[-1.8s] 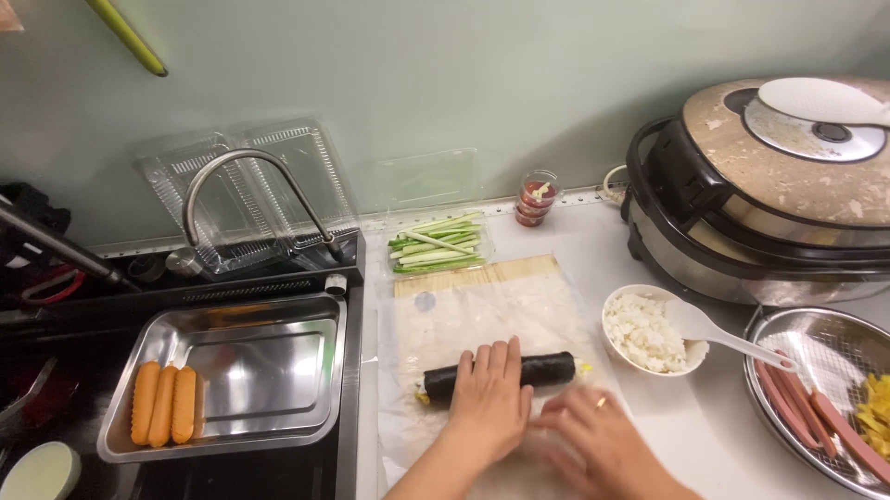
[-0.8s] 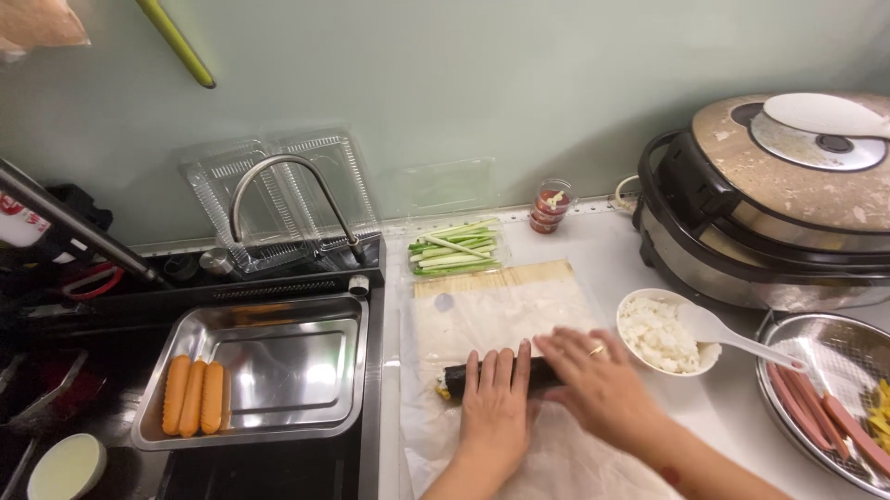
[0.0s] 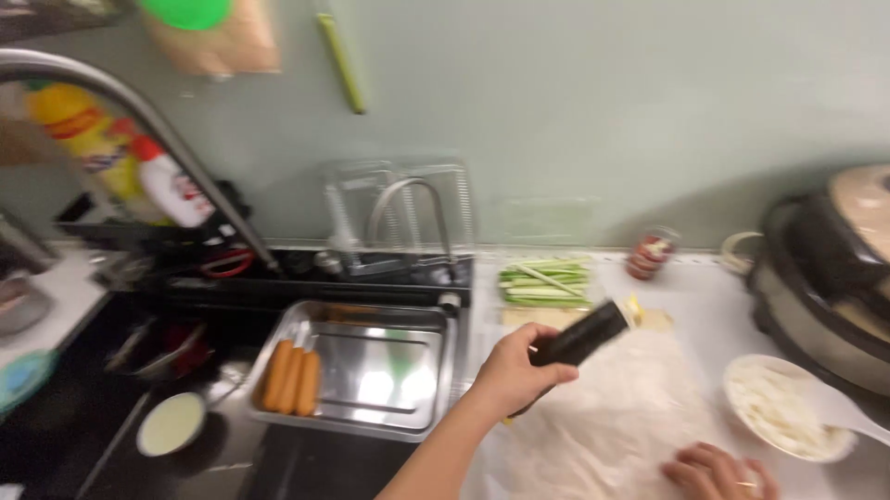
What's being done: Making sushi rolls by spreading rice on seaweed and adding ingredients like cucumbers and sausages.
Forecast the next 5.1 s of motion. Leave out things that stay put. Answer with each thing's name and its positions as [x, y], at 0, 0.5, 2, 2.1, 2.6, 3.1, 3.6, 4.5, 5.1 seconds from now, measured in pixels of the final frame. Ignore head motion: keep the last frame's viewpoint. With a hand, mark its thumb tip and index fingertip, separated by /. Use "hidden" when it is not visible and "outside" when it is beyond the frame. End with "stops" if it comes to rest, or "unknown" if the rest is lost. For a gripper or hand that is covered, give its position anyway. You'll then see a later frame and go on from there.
seaweed-wrapped sushi roll: [559, 354] [358, 341] [370, 322] stops
dark nori seaweed sheet: hidden hidden hidden hidden outside outside outside [605, 298] [580, 400]
left hand: [571, 383]/[557, 348] [361, 330]/[353, 330] [537, 415]/[520, 347] [532, 419]/[516, 349] outside outside [876, 295]/outside [493, 339]/[478, 311] [549, 338]/[550, 316]
right hand: [668, 471]/[672, 456] [382, 374]/[389, 322] [594, 399]/[615, 355] [603, 399]/[620, 350] outside outside outside [679, 315]/[652, 311] [661, 446]/[644, 478]

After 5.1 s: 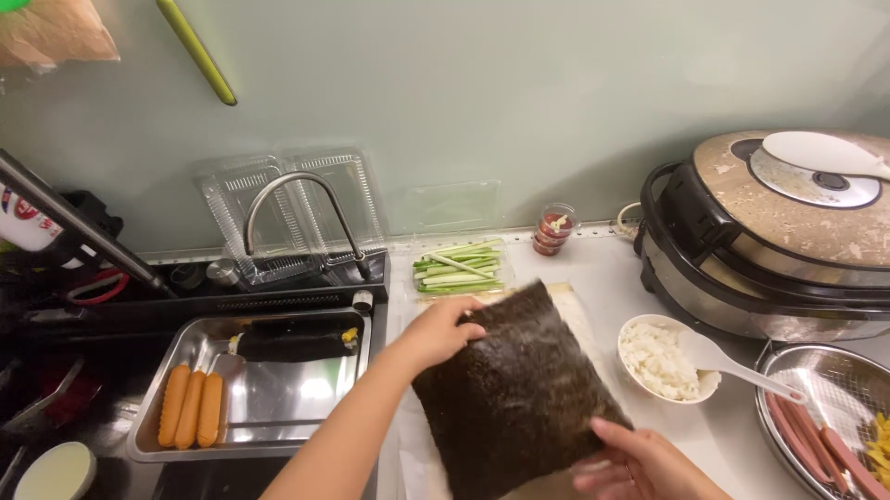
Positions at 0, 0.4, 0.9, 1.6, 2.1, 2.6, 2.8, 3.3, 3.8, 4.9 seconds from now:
small translucent white rice paddle: [730, 365] [730, 365] [707, 362] [683, 373] [671, 389] [695, 354] [672, 348] [504, 415] [507, 388] [489, 341]
left hand: [483, 333]/[483, 310] [506, 348]/[504, 314] [521, 422]/[520, 380] [659, 415]/[616, 376] [666, 417]/[625, 376] [587, 447]/[597, 429] outside outside/[484, 492] outside/[487, 487] outside/[485, 486]
right hand: [595, 420]/[583, 452] [617, 478]/outside [723, 394]/[706, 342] [708, 377]/[709, 372] [683, 392]/[679, 394] [718, 366]/[713, 366] [695, 359]/[688, 362] [512, 426]/[510, 422] [501, 394]/[516, 387] [478, 351]/[496, 348]

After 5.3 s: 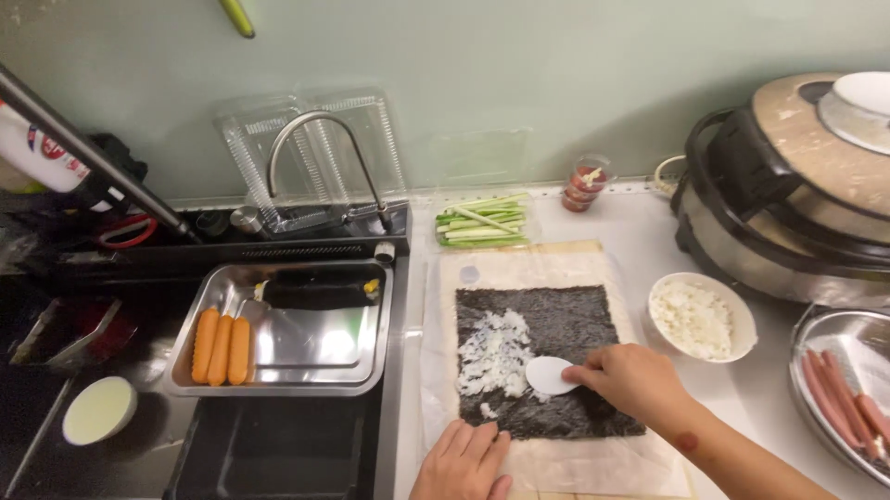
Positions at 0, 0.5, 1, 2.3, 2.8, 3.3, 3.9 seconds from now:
small translucent white rice paddle: [570, 375] [749, 312] [733, 356] [659, 344] [558, 373] [608, 393] [513, 354]
left hand: [507, 486]/[505, 435] [512, 466]/[527, 447] [679, 367]/[698, 369] [502, 441]/[521, 429] [498, 477]/[500, 448] [497, 474]/[504, 448] [496, 477]/[498, 441]
right hand: [565, 377]/[584, 380] [766, 321]/[761, 311] [748, 357]/[744, 347] [674, 348]/[663, 350] [559, 380]/[573, 380] [608, 397]/[628, 395] [512, 354]/[530, 352]

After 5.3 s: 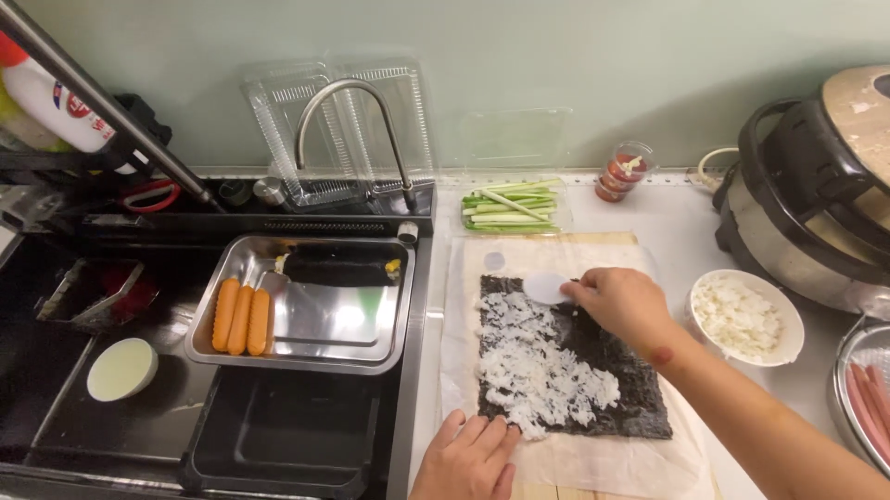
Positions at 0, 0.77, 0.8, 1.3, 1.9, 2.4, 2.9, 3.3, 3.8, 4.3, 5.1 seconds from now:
small translucent white rice paddle: [566, 289] [561, 395] [562, 405] [558, 377] [534, 329] [559, 410] [536, 389] [547, 392] [798, 316] [743, 353] [671, 346]
left hand: [508, 475]/[511, 432] [515, 486]/[513, 436] [515, 486]/[513, 436] [515, 486]/[510, 435] [512, 483]/[508, 438] [509, 484]/[507, 437] [499, 485]/[497, 457] [487, 482]/[490, 457] [646, 406]/[637, 364] [710, 361]/[708, 333] outside/[635, 457]
right hand: [564, 289]/[582, 293] [560, 397]/[574, 394] [563, 406]/[578, 402] [560, 378]/[577, 381] [535, 329]/[550, 334] [560, 409]/[571, 401] [536, 390]/[554, 396] [545, 390]/[562, 396] [799, 330]/[801, 321] [754, 353]/[749, 347] [686, 353]/[677, 354]

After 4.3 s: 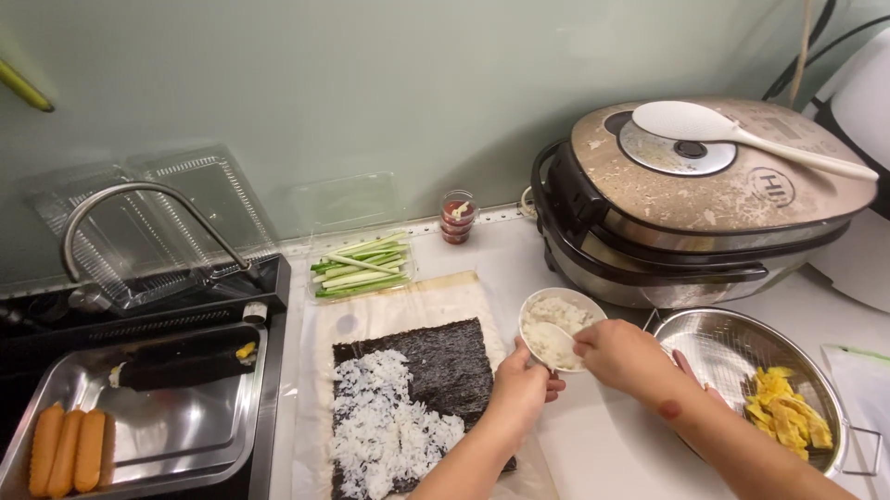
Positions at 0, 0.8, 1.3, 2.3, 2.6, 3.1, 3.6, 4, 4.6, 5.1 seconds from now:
small translucent white rice paddle: [574, 349] [512, 358] [479, 412] [502, 419] [487, 379] [459, 378] [477, 436] [478, 371] [517, 300] [591, 349]
left hand: [542, 364]/[544, 338] outside/[489, 474] outside/[486, 484] outside/[488, 484] outside/[490, 480] outside/[487, 480] outside/[484, 484] [491, 495]/[488, 479] [506, 483]/[506, 467] [553, 379]/[553, 348]
right hand: [580, 347]/[579, 342] [521, 362]/[520, 363] [480, 415]/[492, 417] [504, 422]/[517, 421] [486, 382]/[499, 382] [454, 381]/[472, 382] [478, 434]/[492, 428] [476, 371]/[493, 374] [522, 308]/[527, 302] [614, 356]/[595, 342]

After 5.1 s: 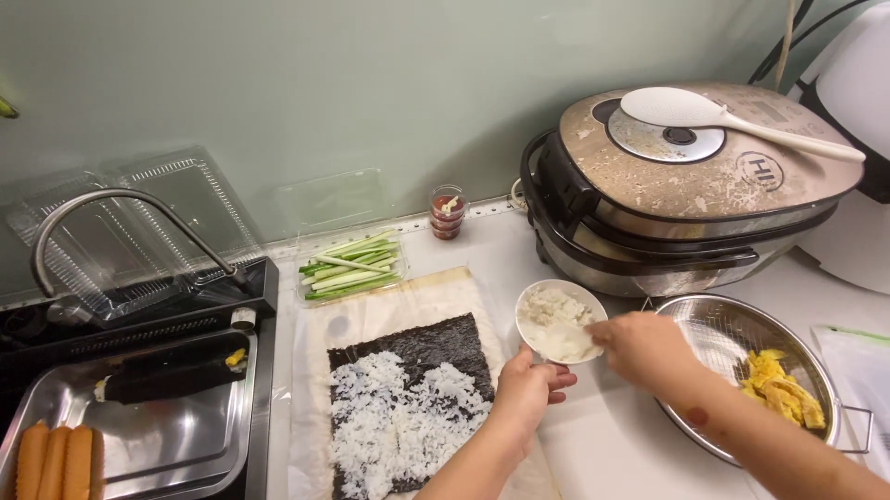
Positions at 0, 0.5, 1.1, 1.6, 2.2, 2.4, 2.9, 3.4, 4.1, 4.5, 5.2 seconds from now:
small translucent white rice paddle: [587, 337] [586, 323] [454, 334] [478, 343] [467, 355] [458, 385] [438, 391] [595, 311] [574, 340] [523, 332] [477, 358]
left hand: [551, 370]/[549, 339] [486, 346]/[468, 315] [399, 346]/[389, 334] [398, 346]/[387, 336] [398, 345]/[386, 334] [398, 345]/[386, 335] [397, 343]/[385, 333] [426, 314]/[423, 301] [505, 327]/[509, 324] [435, 321]/[425, 315] [437, 330]/[425, 325]
right hand: [610, 344]/[591, 330] [593, 321]/[584, 320] [450, 340]/[461, 339] [470, 348]/[493, 361] [457, 358]/[479, 376] [452, 388]/[473, 409] [432, 393]/[455, 405] [606, 318]/[604, 305] [580, 333]/[576, 334] [525, 334]/[523, 333] [476, 359]/[488, 377]

